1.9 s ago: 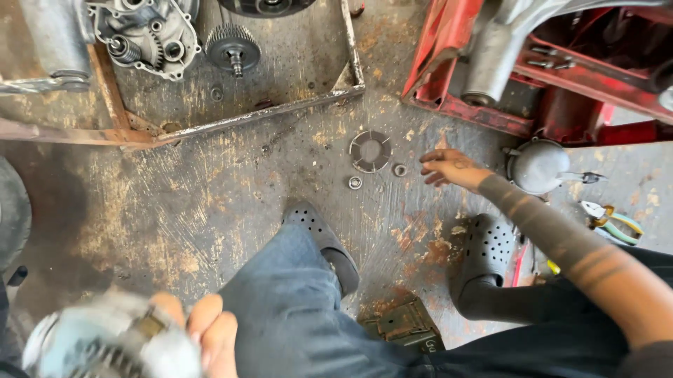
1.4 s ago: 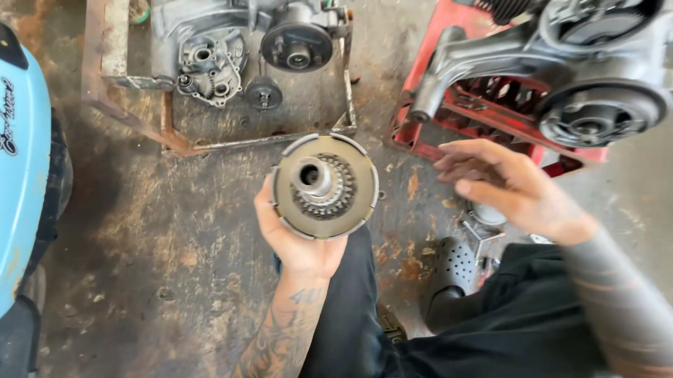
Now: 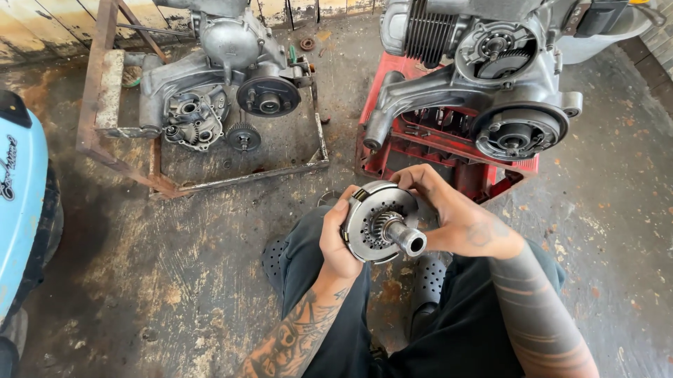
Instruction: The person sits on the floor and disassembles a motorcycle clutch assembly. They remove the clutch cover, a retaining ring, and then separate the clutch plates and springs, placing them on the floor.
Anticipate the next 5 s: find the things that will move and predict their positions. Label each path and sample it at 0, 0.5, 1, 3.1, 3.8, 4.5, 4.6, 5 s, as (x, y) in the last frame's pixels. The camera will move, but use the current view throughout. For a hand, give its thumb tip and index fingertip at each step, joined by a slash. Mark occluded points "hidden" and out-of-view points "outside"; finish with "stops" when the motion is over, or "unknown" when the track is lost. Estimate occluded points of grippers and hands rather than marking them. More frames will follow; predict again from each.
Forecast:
clutch basket with geared shaft: (379, 222) (373, 215) (365, 208) (209, 224) (351, 185) (393, 204) (391, 206) (392, 213)
toothed steel clutch plate: (382, 224) (385, 222) (406, 212) (349, 180) stops
segmented clutch friction plate: hidden (372, 214) (365, 208) (204, 242) (352, 187) (389, 207) (395, 206) (394, 216)
left hand: (342, 204)/(367, 202) (336, 193)/(354, 185) (326, 190)/(345, 180) (191, 285)/(191, 263) (306, 183)/(327, 169) (349, 191)/(366, 172) (353, 191)/(368, 169) (353, 197)/(376, 187)
right hand: (414, 242)/(396, 186) (408, 207)/(411, 193) (426, 182)/(429, 156) (373, 181)/(370, 175) (413, 172)/(402, 135) (428, 172)/(431, 156) (424, 172)/(430, 159) (418, 185)/(419, 182)

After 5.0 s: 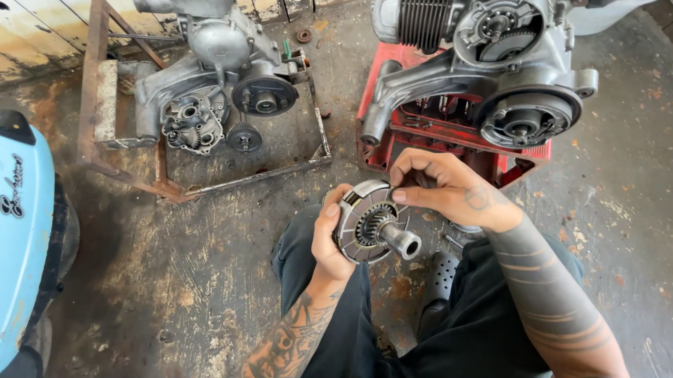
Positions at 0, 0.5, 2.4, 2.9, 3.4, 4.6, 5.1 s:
clutch basket with geared shaft: (371, 220) (364, 215) hidden hidden hidden (369, 228) (378, 233)
segmented clutch friction plate: (373, 224) (370, 226) (357, 203) (359, 201) (359, 184) stops
perforated steel clutch plate: hidden (365, 212) hidden hidden hidden (370, 227) (379, 236)
left hand: (332, 206)/(355, 196) (321, 205)/(339, 186) unknown
right hand: (391, 195)/(393, 192) (402, 204)/(399, 197) (372, 205)/(375, 201) (374, 204)/(377, 202) (402, 191)/(401, 189) (392, 205)/(386, 193) (398, 208)/(407, 202)

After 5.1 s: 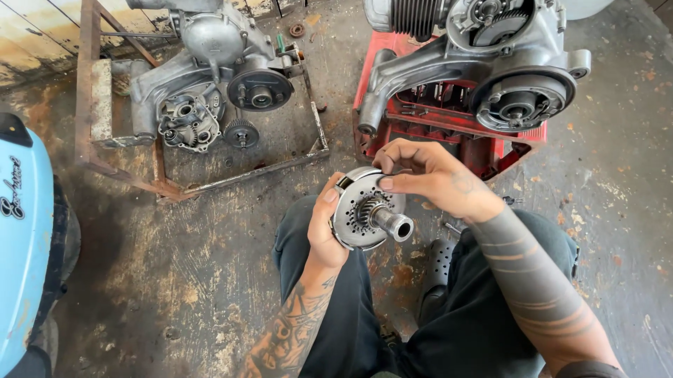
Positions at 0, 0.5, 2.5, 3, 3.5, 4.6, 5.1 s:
clutch basket with geared shaft: (368, 209) (355, 202) hidden hidden hidden (376, 211) (382, 210)
perforated steel clutch plate: (369, 211) (361, 210) (370, 189) (368, 186) (358, 188) stops
left hand: (332, 192)/(354, 186) (321, 185)/(342, 182) unknown
right hand: (383, 183)/(392, 177) (376, 185)/(383, 183) (382, 177)/(383, 176) (381, 175)/(381, 173) (396, 165)/(394, 165) (408, 187)/(401, 165) (405, 187)/(410, 173)

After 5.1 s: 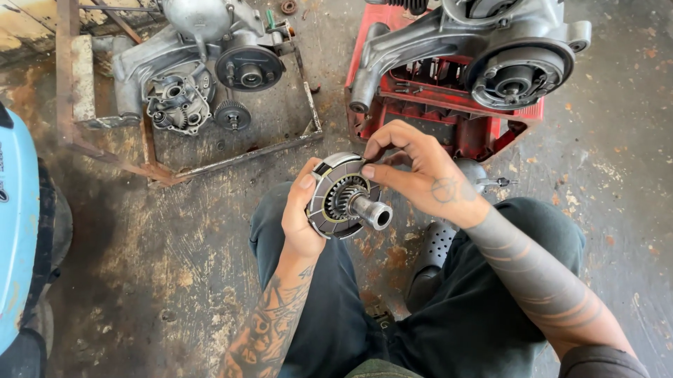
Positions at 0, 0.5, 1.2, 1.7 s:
clutch basket with geared shaft: (343, 195) (339, 199) (320, 187) (279, 170)
segmented clutch friction plate: (345, 198) (341, 209) (384, 168) (394, 115)
left hand: (311, 178)/(331, 176) (308, 184)/(326, 182) (268, 167)/(299, 168) (229, 163)/(258, 143)
right hand: (362, 173)/(367, 159) (377, 185)/(379, 183) (414, 127)/(408, 105) (437, 110)/(416, 82)

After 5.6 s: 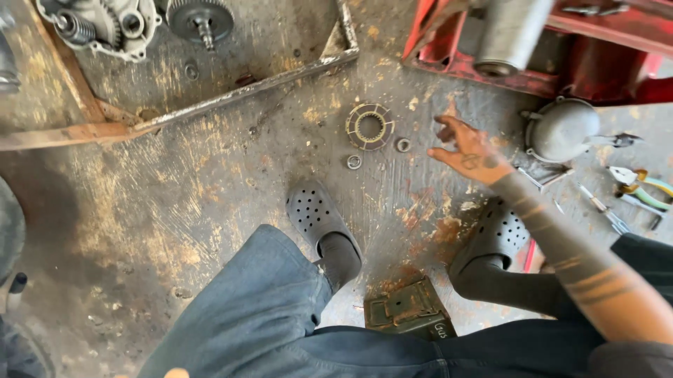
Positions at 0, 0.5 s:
right hand: (428, 152)/(438, 117) (547, 230)/(547, 167)

